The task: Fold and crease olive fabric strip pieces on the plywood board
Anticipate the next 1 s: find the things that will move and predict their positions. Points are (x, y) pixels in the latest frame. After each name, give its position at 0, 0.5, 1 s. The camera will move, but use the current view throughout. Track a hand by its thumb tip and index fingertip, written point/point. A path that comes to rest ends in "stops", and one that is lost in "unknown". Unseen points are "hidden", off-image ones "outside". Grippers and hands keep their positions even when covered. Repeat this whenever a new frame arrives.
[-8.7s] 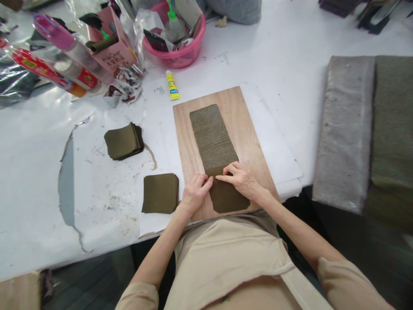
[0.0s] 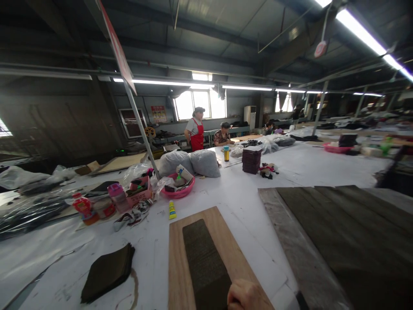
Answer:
olive fabric piece with folded edge: (215, 298) (215, 308) outside
right hand: (235, 308)/(231, 309) outside (226, 308)/outside

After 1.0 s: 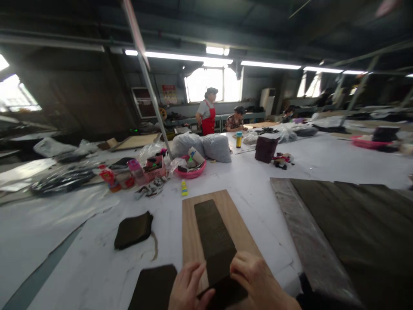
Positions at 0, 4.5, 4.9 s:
olive fabric piece with folded edge: (225, 282) (231, 269) (223, 275)
right hand: (235, 274)/(234, 278) (211, 276)/(209, 271) (221, 257)/(218, 254)

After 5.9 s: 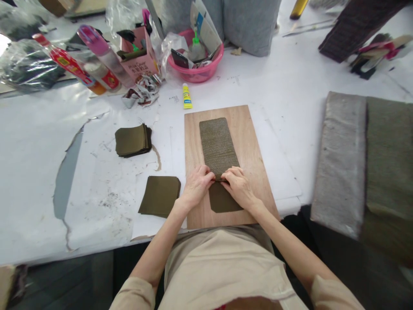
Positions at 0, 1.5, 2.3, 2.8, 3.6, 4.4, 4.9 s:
left hand: (213, 181)/(214, 181) (209, 180)/(213, 179) (209, 181)/(214, 178) (208, 182)/(214, 179) (211, 185)/(217, 177) (213, 186)/(224, 176) (216, 186)/(226, 176)
right hand: (223, 180)/(220, 180) (225, 178)/(220, 177) (224, 179)/(218, 177) (224, 179)/(217, 178) (226, 178)/(220, 176) (232, 177)/(226, 176) (239, 176)/(232, 175)

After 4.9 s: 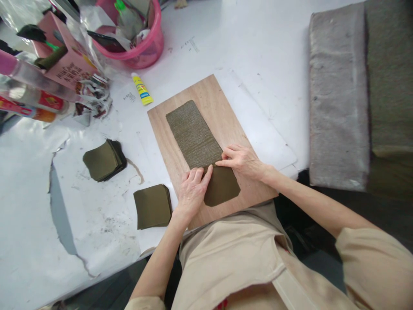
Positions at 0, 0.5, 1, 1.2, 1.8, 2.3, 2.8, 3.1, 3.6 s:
left hand: (203, 180)/(211, 167) (206, 178)/(216, 165) (209, 176)/(220, 163) (210, 174)/(223, 161) (196, 184)/(196, 176) (217, 176)/(213, 171) (211, 174)/(210, 168) (206, 188)/(209, 185) (138, 207)/(140, 202)
right hand: (223, 163)/(217, 164) (227, 161)/(222, 163) (232, 161)/(225, 161) (235, 161)/(227, 161) (223, 163)/(223, 164) (223, 170)/(222, 167) (217, 173)/(216, 173) (222, 167)/(217, 168) (218, 174)/(215, 172)

